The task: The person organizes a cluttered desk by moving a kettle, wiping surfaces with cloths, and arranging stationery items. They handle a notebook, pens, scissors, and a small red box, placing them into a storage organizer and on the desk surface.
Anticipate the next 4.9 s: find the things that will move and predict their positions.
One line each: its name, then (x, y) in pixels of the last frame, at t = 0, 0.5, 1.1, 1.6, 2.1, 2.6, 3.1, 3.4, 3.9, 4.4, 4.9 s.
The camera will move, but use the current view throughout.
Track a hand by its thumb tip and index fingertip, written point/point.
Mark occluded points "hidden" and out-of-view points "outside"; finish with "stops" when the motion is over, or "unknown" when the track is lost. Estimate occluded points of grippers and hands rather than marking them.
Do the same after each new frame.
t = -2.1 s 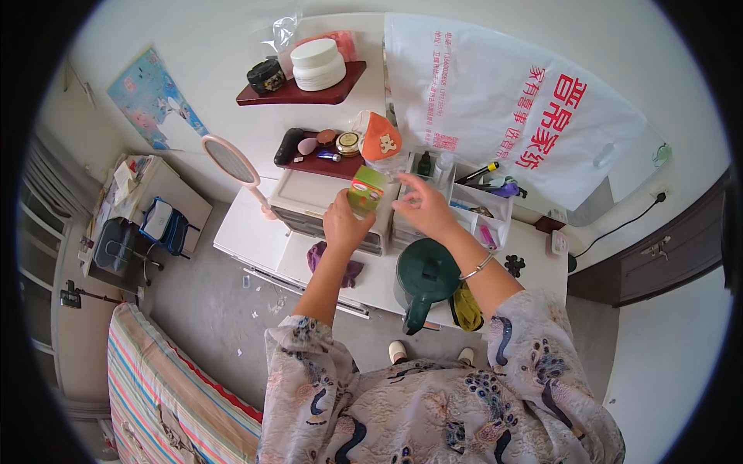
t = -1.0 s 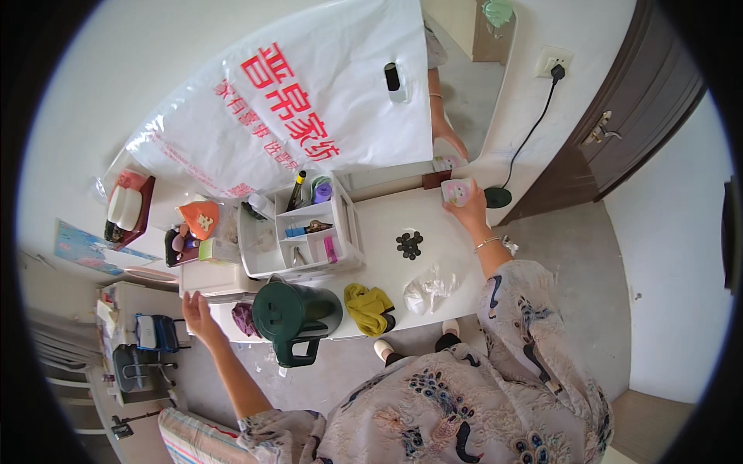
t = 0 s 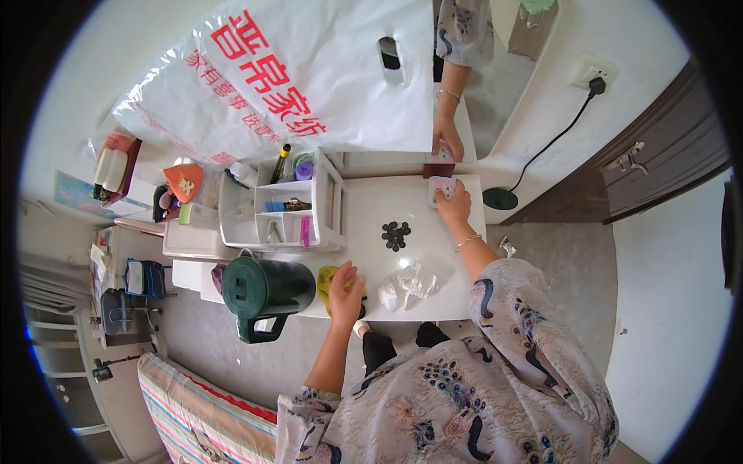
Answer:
small pink container: (441, 191) (388, 201) (365, 217) stops
cluster of small black discs: (396, 235) (396, 235) (396, 235) (381, 242) stops
round green kettle base with power cord: (500, 198) (500, 198) (500, 198) (500, 198) (500, 198) (500, 198) (501, 200) (495, 207) (510, 268) (469, 251) (437, 215)
left hand: (362, 281)/(350, 264) (372, 291)/(361, 277) (381, 299)/(370, 284) (387, 300)/(376, 285) (402, 292)/(391, 273) (391, 307)/(382, 292) (390, 309)/(382, 294) (399, 308)/(393, 292) (425, 301)/(420, 284) (456, 291)/(448, 274) (427, 236)/(416, 226)
right hand: (438, 192)/(460, 180) (384, 206)/(404, 189) (401, 199)/(403, 198) (388, 231)/(381, 228) (398, 240)/(396, 235) (528, 185)/(526, 187) (514, 188)/(518, 184) (512, 193)/(514, 195) (542, 236)/(539, 240) (516, 231)/(513, 232) (487, 207)/(483, 211)

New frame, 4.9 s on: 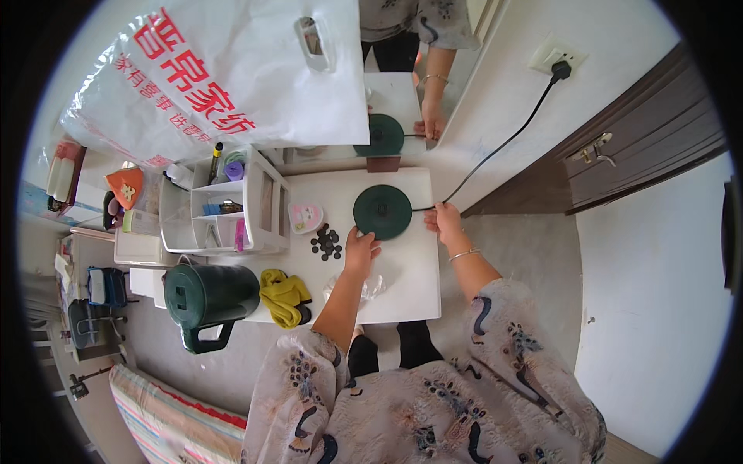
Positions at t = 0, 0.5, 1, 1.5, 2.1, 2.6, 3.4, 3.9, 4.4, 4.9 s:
dark green electric kettle: (210, 296) (210, 296) (210, 296) (210, 296) (210, 297) (214, 327) (388, 187) (390, 186) (381, 189) (380, 191)
left hand: (372, 235)/(362, 224) (362, 253)/(349, 245) (293, 317)/(285, 305) (216, 332)/(208, 336) (222, 329)/(219, 334) (211, 370)/(200, 361) (341, 219)/(337, 199) (347, 211)/(345, 195) (340, 216)/(336, 202) (343, 225)/(336, 218)
right hand: (437, 202)/(433, 206) (434, 209)/(433, 211) (427, 215)/(425, 214) (373, 223)/(369, 224) (358, 242)/(354, 243) (305, 279)/(297, 277) (455, 164)/(425, 159) (443, 162)/(418, 161) (434, 166)/(410, 168) (426, 166)/(403, 164)

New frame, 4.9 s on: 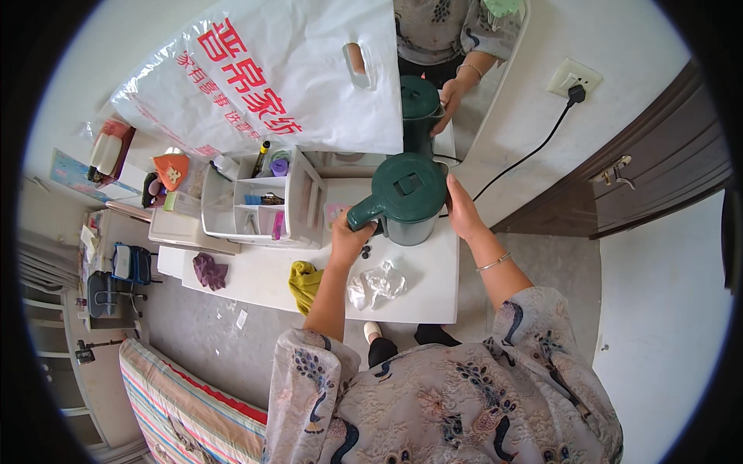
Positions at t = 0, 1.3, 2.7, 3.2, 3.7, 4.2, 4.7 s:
dark green electric kettle: (410, 197) (414, 210) (431, 217) (429, 206) (431, 204) (444, 195) (448, 194)
left hand: (373, 225)/(368, 218) (386, 148)/(404, 156) (385, 160)/(404, 163) (379, 140)/(390, 144) (392, 238)/(375, 208) (374, 211)/(365, 181) (371, 199)/(365, 179)
right hand: (452, 178)/(432, 174) (379, 258)/(396, 250) (386, 259)/(402, 248) (367, 248)/(382, 230) (458, 165)/(450, 164) (452, 165)/(450, 165) (566, 94)/(577, 94)

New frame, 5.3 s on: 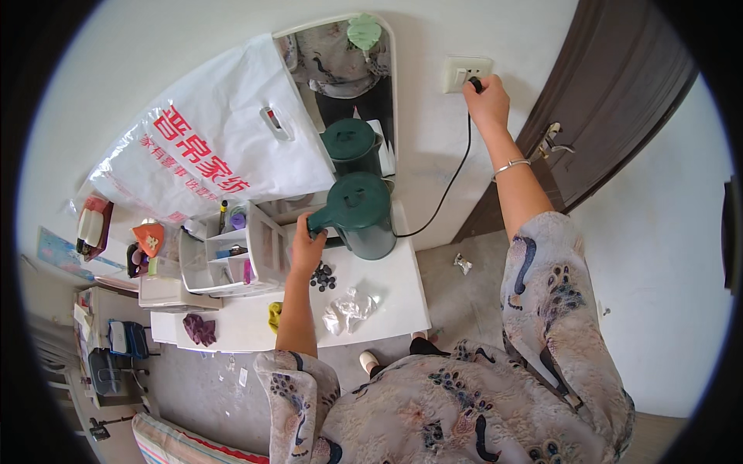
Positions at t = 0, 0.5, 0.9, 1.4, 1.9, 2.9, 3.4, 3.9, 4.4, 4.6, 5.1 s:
dark green electric kettle: (362, 213) (352, 198) (356, 207) (340, 226) (340, 226) (357, 235) (366, 224) (362, 222) (364, 213) stops
left hand: (324, 231)/(316, 216) (327, 234)/(318, 217) (327, 234)/(314, 211) (314, 247)/(300, 226) (278, 243)/(295, 234) (344, 243)/(338, 235) (343, 255)/(334, 244) (332, 237)/(305, 216) (329, 232)/(318, 214) (329, 232)/(317, 216) (334, 242)/(329, 230)
right hand: (471, 85)/(483, 87) (494, 103)/(504, 108) (494, 128)/(501, 121) (339, 205)/(331, 185) (298, 237)/(291, 228) (315, 208)/(315, 205) (301, 208)/(318, 203) (299, 207)/(308, 211) (411, 179)/(411, 173) (409, 181)/(408, 178) (404, 180)/(404, 179)

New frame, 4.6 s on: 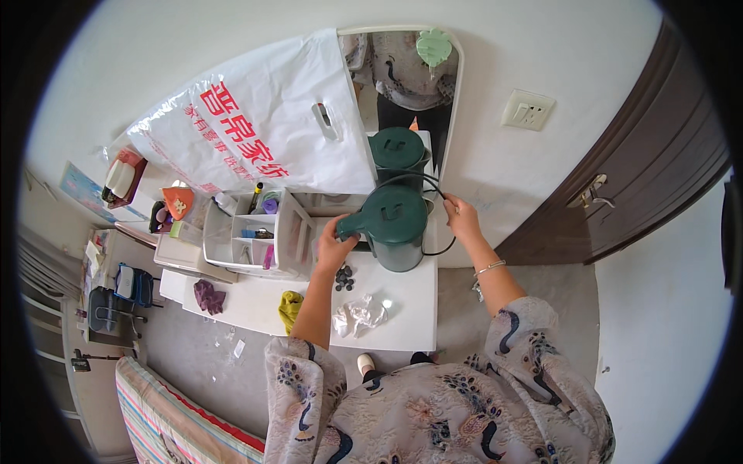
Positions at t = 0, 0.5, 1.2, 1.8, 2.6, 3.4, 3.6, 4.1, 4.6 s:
crumpled white wipe: (361, 316) (361, 316) (361, 316) (361, 316) (361, 316) (345, 325) (354, 320) (406, 311) (392, 289)
yellow and gray cloth: (290, 311) (290, 311) (290, 311) (290, 311) (290, 311) (290, 311) (290, 311) (281, 329) (271, 322)
left hand: (357, 236)/(349, 217) (360, 246)/(358, 234) (363, 242)/(360, 235) (364, 247)/(358, 234) (357, 239)/(358, 237) (331, 351)/(334, 344) (319, 365)/(322, 359) (308, 326)/(290, 305) (283, 330)/(276, 312)
right hand: (446, 202)/(445, 198) (442, 200)/(442, 198) (361, 264)/(367, 261) (400, 276)/(404, 271) (433, 248)/(431, 243) (367, 323)/(366, 310) (358, 328)/(352, 313) (413, 320)/(408, 306) (397, 300)/(395, 283)

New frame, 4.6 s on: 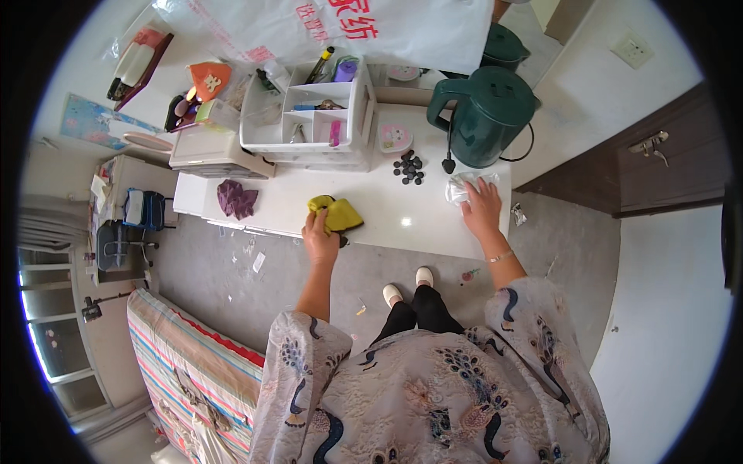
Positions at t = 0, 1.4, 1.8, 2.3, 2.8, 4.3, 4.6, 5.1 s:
yellow and gray cloth: (334, 216) (380, 235) (371, 226) (327, 209) (328, 217) (322, 208) (336, 219) (316, 218)
left hand: (331, 233)/(324, 210) (365, 236)/(372, 229) (355, 232)/(359, 231) (323, 237)/(316, 221) (319, 238)/(315, 224) (318, 230)/(313, 220) (324, 229)/(318, 217) (263, 216)/(243, 202)
right hand: (468, 202)/(469, 183) (401, 234)/(401, 209) (403, 225)/(401, 203) (337, 230)/(342, 193) (341, 212)/(347, 197) (334, 198)/(335, 167) (358, 208)/(360, 182) (335, 210)/(340, 180)

